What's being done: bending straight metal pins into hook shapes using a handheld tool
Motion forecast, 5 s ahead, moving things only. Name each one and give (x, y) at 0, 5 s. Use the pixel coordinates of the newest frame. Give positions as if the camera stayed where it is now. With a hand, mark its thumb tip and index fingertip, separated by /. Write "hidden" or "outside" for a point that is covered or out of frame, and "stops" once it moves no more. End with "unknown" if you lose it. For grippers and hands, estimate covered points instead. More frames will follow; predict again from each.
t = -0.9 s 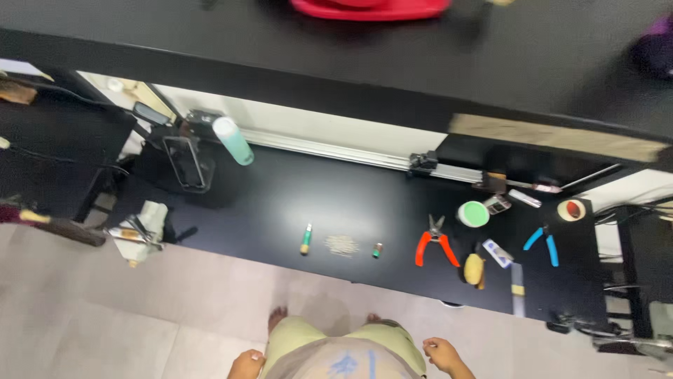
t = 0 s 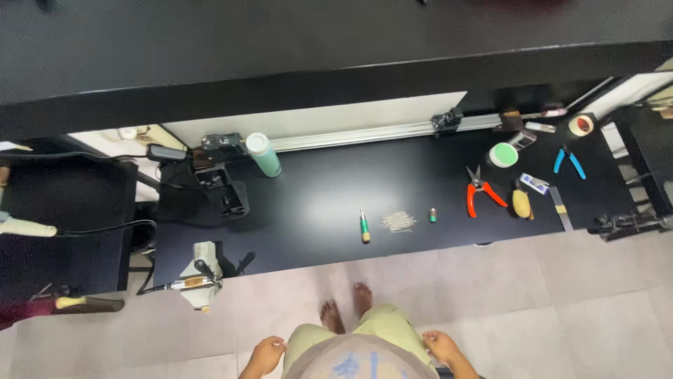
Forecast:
left hand: (286, 344)/(286, 341) (329, 353)/(325, 343)
right hand: (423, 339)/(420, 335) (395, 356)/(391, 360)

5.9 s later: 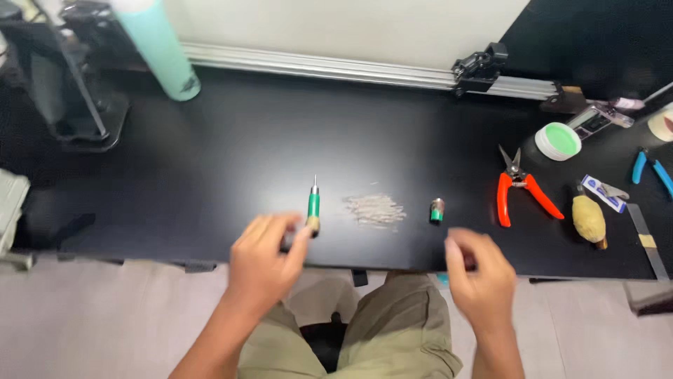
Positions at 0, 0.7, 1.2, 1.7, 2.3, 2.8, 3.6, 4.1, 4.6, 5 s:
green-handled bending tool: (313, 206) (329, 210) (317, 230) (314, 259) (331, 297) (367, 325) (361, 323) (369, 339) (358, 319) (351, 319)
short metal sleeve with green band: (436, 211) (460, 210) hidden hidden hidden hidden hidden hidden (406, 297) (394, 296)
thin metal pin: hidden hidden hidden hidden hidden (395, 278) (387, 288) (383, 303) (370, 272) (369, 285)
left hand: (307, 226)/(302, 224) (320, 206)/(324, 187) (316, 208)/(325, 193) (331, 220)/(337, 209) (345, 242)/(353, 230) (365, 294)/(387, 277) (364, 302)/(380, 289) (371, 313)/(387, 298) (366, 298)/(370, 274) (362, 300)/(372, 280)
right hand: (454, 245)/(448, 244) (449, 208)/(453, 198) (414, 226)/(413, 211) (388, 224)/(387, 222) (396, 221)/(392, 222) (405, 259)/(404, 266) (400, 261)/(396, 275) (397, 272)/(392, 288) (401, 298)/(409, 287) (408, 296)/(399, 291)

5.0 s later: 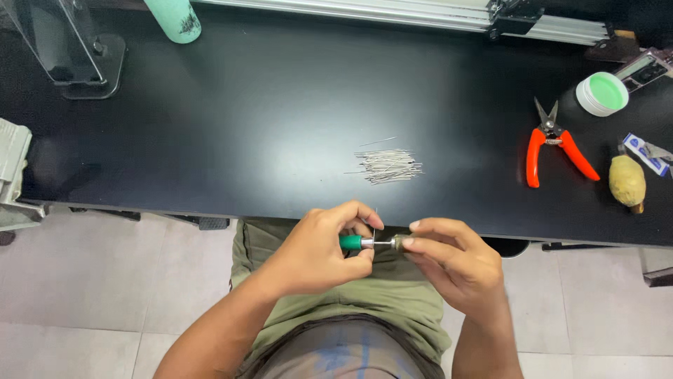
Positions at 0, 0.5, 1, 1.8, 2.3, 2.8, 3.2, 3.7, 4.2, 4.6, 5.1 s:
green-handled bending tool: (352, 242) (368, 253) (359, 250) (354, 251) (351, 241) (268, 168) (303, 202) (345, 239) (353, 248) (353, 234) (348, 256)
short metal sleeve with green band: (403, 243) (403, 256) (394, 253) (389, 251) (390, 240) hidden hidden hidden hidden (409, 236) (384, 256)
thin metal pin: (374, 234) (374, 249) (374, 265) (372, 253) (371, 242) (299, 153) stops
thin metal pin: hidden hidden hidden hidden hidden hidden hidden (385, 234) (382, 247) (370, 209) (372, 251)
left hand: (365, 252)/(377, 232) (380, 274)/(376, 237) (360, 253)/(387, 227) (357, 258)/(384, 229) (364, 258)/(377, 205) (295, 167)/(276, 147) (330, 199)/(324, 176) (365, 245)/(380, 223) (373, 256)/(386, 243) (369, 250)/(373, 223) (365, 269)/(375, 250)
right hand: (417, 250)/(407, 243) (425, 244)/(428, 275) (396, 261)/(389, 247) (392, 253)/(388, 242) (392, 242)/(386, 231) (402, 146)/(396, 139) (400, 166)/(400, 164) (400, 214)/(397, 226) (394, 221)/(389, 229) (399, 243)/(400, 230) (394, 266)/(395, 281)

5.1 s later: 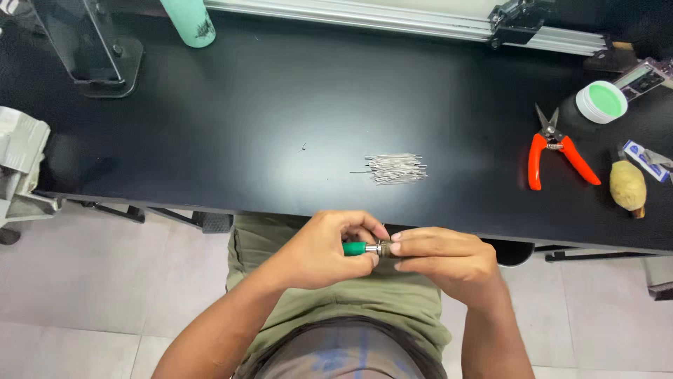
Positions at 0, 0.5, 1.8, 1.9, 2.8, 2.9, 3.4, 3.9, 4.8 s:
green-handled bending tool: (354, 248) (366, 235) (355, 225) (349, 217) (348, 228) (351, 233) (354, 239) (353, 228) (362, 234)
short metal sleeve with green band: (389, 248) (390, 232) (402, 224) (426, 207) (423, 207) (423, 208) (421, 208) (410, 225) (396, 234)
thin metal pin: (379, 241) (370, 240) (377, 219) (375, 211) (304, 132) stops
thin metal pin: hidden hidden hidden hidden hidden (391, 222) (384, 219) (374, 205) (382, 224)
left hand: (370, 261)/(381, 243) (360, 240)/(365, 236) (368, 241)/(380, 179) (362, 232)/(375, 169) (365, 232)/(379, 219) (366, 239)/(382, 222) (373, 246)/(385, 230) (371, 235)/(376, 214) (367, 238)/(388, 203)
right hand: (399, 257)/(400, 273) (403, 228)/(391, 218) (406, 224)/(397, 218) (426, 211)/(418, 195) (415, 182)/(410, 190) (406, 204)/(402, 214) (402, 215)/(395, 193) (405, 233)/(406, 228) (403, 228)/(397, 240)

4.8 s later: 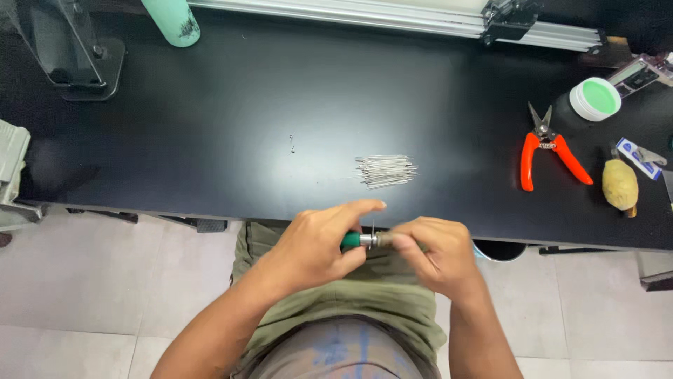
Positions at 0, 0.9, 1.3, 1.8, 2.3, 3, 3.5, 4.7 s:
green-handled bending tool: (352, 241) (357, 242) (341, 226) (290, 184) (353, 237) (346, 231) (348, 238) (349, 240)
short metal sleeve with green band: (387, 240) (387, 242) (410, 220) hidden hidden (406, 230) (384, 239) (382, 236)
thin metal pin: (372, 232) (374, 241) (365, 224) (327, 196) (291, 170) stops
thin metal pin: hidden hidden hidden hidden (381, 232) (367, 214) (373, 237) (364, 242)
left hand: (358, 244)/(379, 209) (360, 245)/(382, 214) (357, 244)/(365, 185) (314, 179)/(312, 159) (363, 243)/(378, 225) (365, 239)/(369, 218) (362, 248)/(370, 227) (351, 243)/(362, 237)
right hand: (393, 234)/(388, 246) (396, 225)/(403, 263) (411, 224)/(402, 205) (397, 176)/(399, 178) (395, 209)/(395, 219) (400, 239)/(400, 221) (398, 240)/(386, 245) (388, 232)/(381, 231)

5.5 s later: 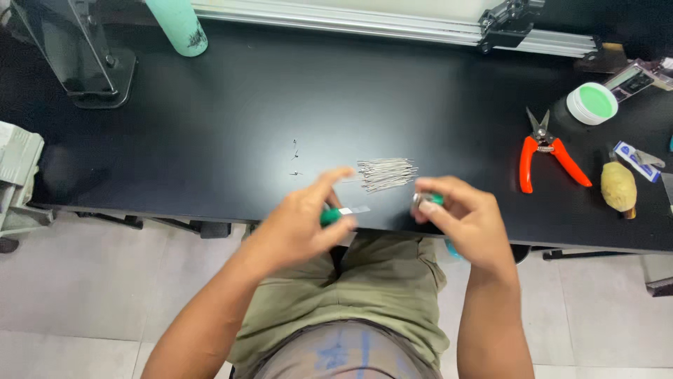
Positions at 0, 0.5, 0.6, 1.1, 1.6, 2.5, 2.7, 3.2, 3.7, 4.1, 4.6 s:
green-handled bending tool: (331, 216) (284, 161) (298, 185) (350, 247) (347, 230) (350, 239) (358, 241) (369, 235) (368, 237) (374, 241) (367, 236)
short metal sleeve with green band: (428, 200) hidden hidden hidden (406, 229) (388, 242) (391, 241) (388, 236) (389, 234) (390, 241) (385, 238)
thin metal pin: (355, 211) (322, 138) stops
thin metal pin: hidden hidden hidden (379, 244) (366, 214) (371, 262) (375, 229) (375, 235) (371, 243) (379, 240) (373, 237)
left hand: (347, 225)/(352, 173) (287, 169)/(287, 140) (318, 186)/(320, 165) (370, 258)/(387, 240) (364, 238)/(368, 217) (363, 253)/(367, 222) (365, 253)/(380, 212) (356, 231)/(375, 226) (355, 229)/(368, 230) (364, 224)/(355, 241) (365, 233)/(356, 240)
right hand: (423, 207)/(416, 185) (399, 174)/(401, 176) (405, 169)/(404, 172) (393, 219)/(392, 227) (398, 238)/(399, 222) (394, 244)/(392, 243) (400, 220)/(405, 262) (398, 221)/(398, 252) (397, 227)/(388, 222) (393, 222)/(392, 265) (383, 224)/(380, 254)

